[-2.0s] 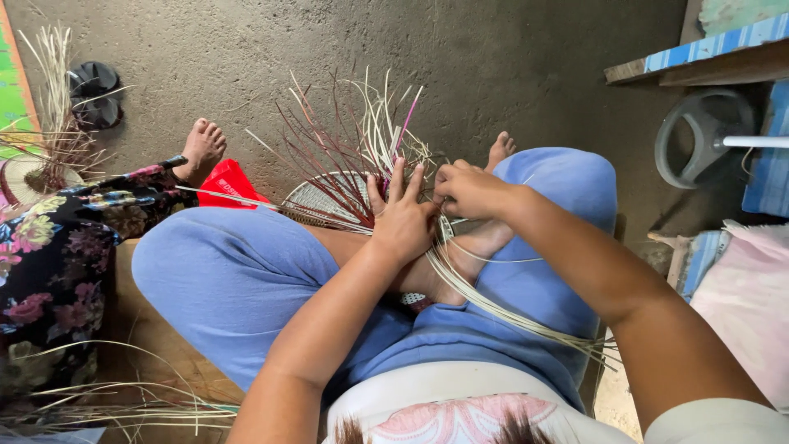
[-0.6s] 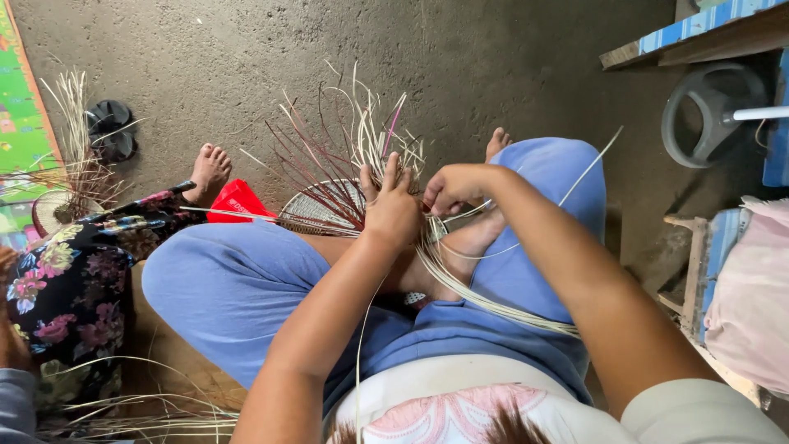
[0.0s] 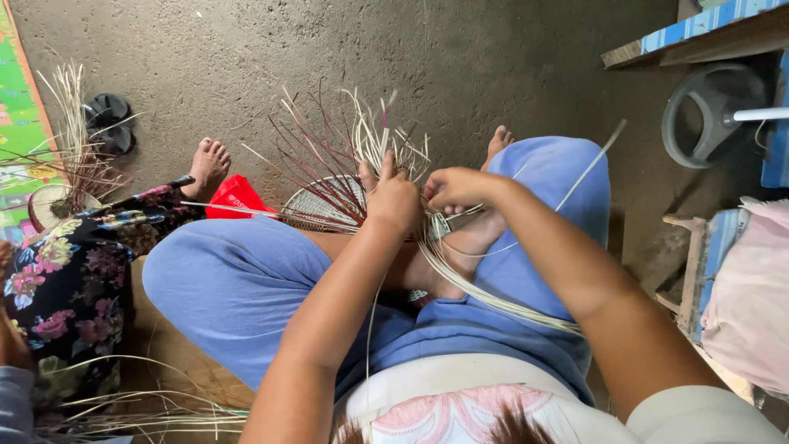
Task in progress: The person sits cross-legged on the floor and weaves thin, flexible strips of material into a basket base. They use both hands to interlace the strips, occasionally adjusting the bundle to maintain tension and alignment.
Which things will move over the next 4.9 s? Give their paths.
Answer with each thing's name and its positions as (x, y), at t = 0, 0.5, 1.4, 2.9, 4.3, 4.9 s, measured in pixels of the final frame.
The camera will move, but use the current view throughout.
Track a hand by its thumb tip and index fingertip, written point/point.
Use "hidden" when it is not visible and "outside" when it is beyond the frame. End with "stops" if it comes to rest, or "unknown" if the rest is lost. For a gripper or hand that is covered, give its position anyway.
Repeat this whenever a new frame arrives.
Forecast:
left hand: (417, 198)/(412, 197) (421, 209)/(409, 198) (435, 213)/(434, 212) (421, 206)/(413, 199) (424, 203)/(421, 198) (412, 215)/(398, 223)
right hand: (431, 208)/(426, 200) (427, 212)/(428, 212) (520, 94)/(527, 96) (444, 177)/(447, 181) (427, 196)/(439, 195) (391, 198)/(390, 196)

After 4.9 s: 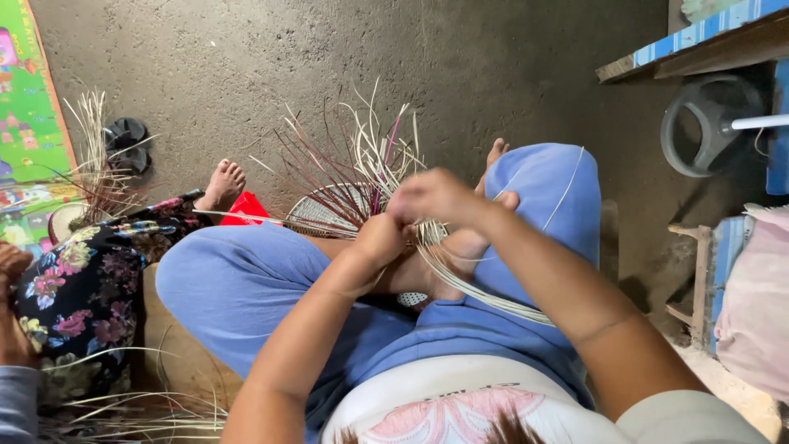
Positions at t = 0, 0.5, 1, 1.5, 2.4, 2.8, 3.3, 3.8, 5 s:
cream strip woven basket base: (428, 231) (425, 221) (424, 219) (419, 227) (421, 232) (411, 234) (406, 238) (413, 241) (420, 240)
left hand: (415, 228)/(401, 237) (407, 224)/(404, 225) (406, 221)/(402, 224) (374, 227)/(370, 224) (368, 237)/(361, 232) (364, 235)/(361, 229) (372, 205)/(369, 201) (384, 232)/(385, 233) (383, 228)/(385, 223)
right hand: (393, 212)/(392, 210) (431, 204)/(427, 202) (431, 202)/(426, 203) (422, 218)/(419, 211) (415, 210)/(415, 201) (395, 229)/(395, 223) (395, 221)/(403, 216) (401, 230)/(400, 228) (397, 256)/(396, 250)

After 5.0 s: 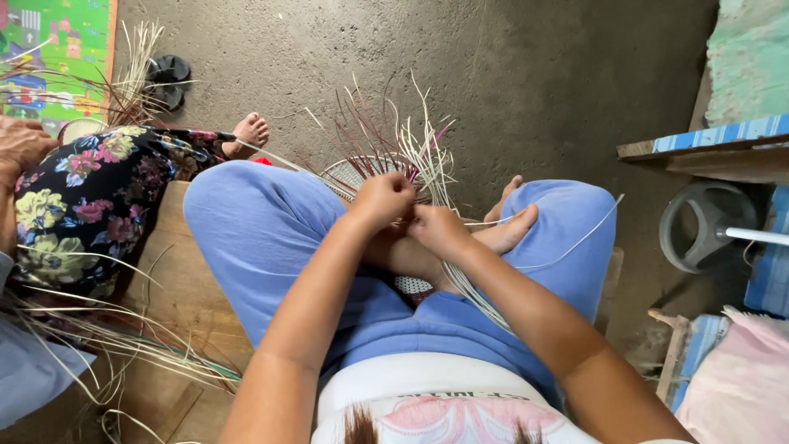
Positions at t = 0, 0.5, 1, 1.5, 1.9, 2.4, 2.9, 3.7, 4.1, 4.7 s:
cream strip woven basket base: (440, 217) (447, 226) (444, 226) (442, 214) (449, 212) (451, 213) (453, 211) (453, 210) (450, 213) (461, 239)
left hand: (411, 193)/(413, 192) (429, 226)/(414, 224) (395, 222)/(387, 218) (267, 143)/(252, 147) (347, 170)/(341, 142) (360, 201)/(363, 182) (383, 200)/(378, 191) (330, 194)/(325, 189) (306, 200)/(304, 200) (262, 224)/(268, 228)
right hand: (413, 227)/(413, 222) (359, 295)/(365, 294) (456, 203)/(454, 198) (450, 189)/(448, 191) (461, 190)/(457, 187) (460, 188)/(457, 184) (461, 185)/(456, 182) (463, 186)/(459, 185) (460, 189)/(457, 188) (472, 220)/(467, 220)

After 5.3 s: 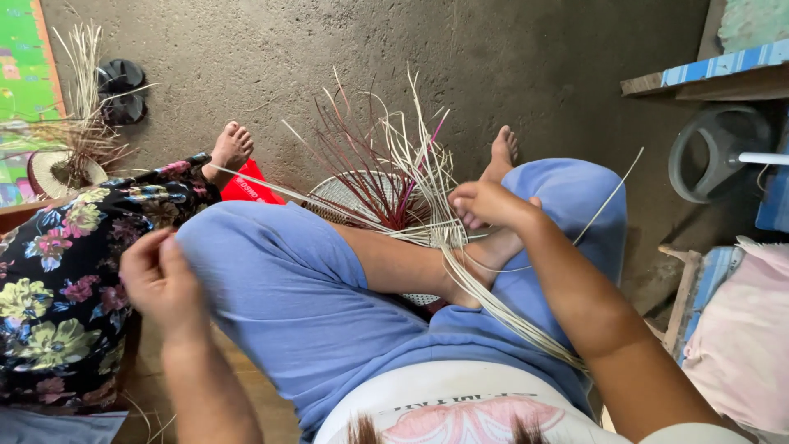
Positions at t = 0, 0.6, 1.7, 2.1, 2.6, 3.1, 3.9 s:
left hand: (166, 243)/(163, 234) (439, 216)/(443, 215) (441, 219)/(444, 222) (444, 216)/(444, 215) (444, 213)/(445, 215) (444, 215)/(445, 217) (442, 207)/(444, 217)
right hand: (458, 197)/(450, 208) (446, 226)/(443, 222) (450, 251)/(453, 240) (455, 188)/(453, 183) (445, 225)/(452, 227) (438, 146)/(435, 138) (424, 239)/(427, 229)

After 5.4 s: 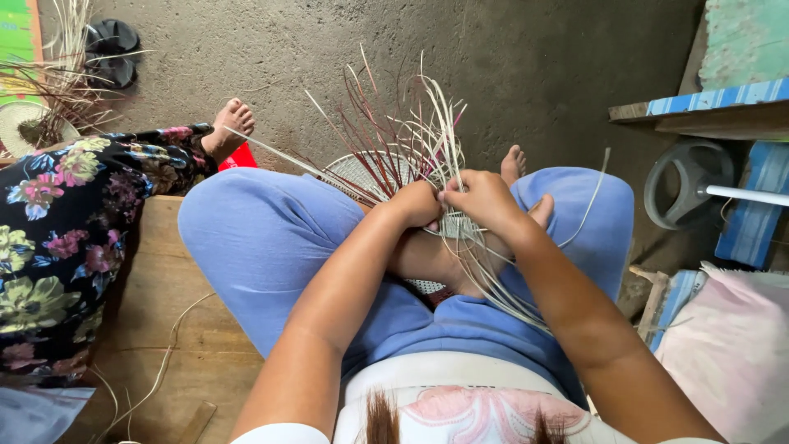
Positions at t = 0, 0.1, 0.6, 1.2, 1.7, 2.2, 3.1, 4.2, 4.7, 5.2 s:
left hand: (443, 204)/(440, 218) (445, 208)/(439, 217) (453, 208)/(449, 222) (451, 220)/(440, 224) (442, 213)/(439, 223) (447, 214)/(437, 224) (448, 209)/(439, 228) (454, 210)/(444, 217) (452, 218)/(440, 231) (452, 211)/(441, 225)
right hand: (444, 198)/(449, 194) (443, 215)/(446, 211) (485, 189)/(511, 168) (450, 173)/(450, 183) (442, 205)/(454, 203) (448, 197)/(455, 180) (449, 204)/(452, 195) (447, 220)/(463, 224) (460, 202)/(469, 200) (453, 231)/(456, 226)

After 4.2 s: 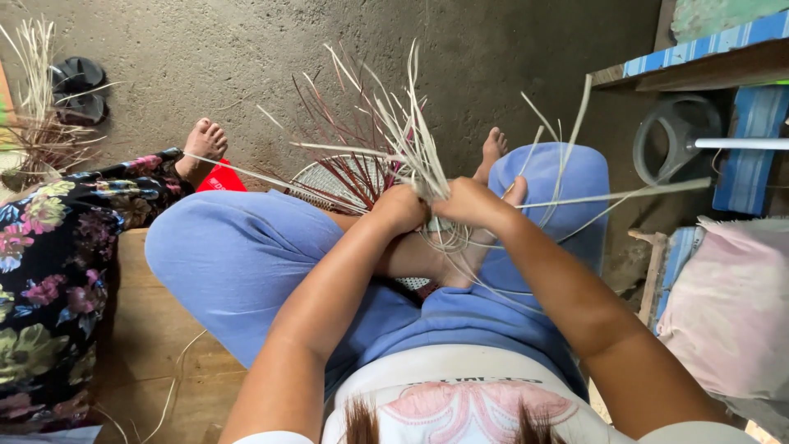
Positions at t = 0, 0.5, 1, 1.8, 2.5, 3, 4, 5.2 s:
right hand: (422, 210)/(441, 211) (433, 190)/(443, 187) (424, 221)/(428, 215) (435, 224)/(445, 220) (419, 160)/(426, 159) (433, 188)/(442, 188) (422, 216)/(428, 209) (438, 179)/(434, 171)

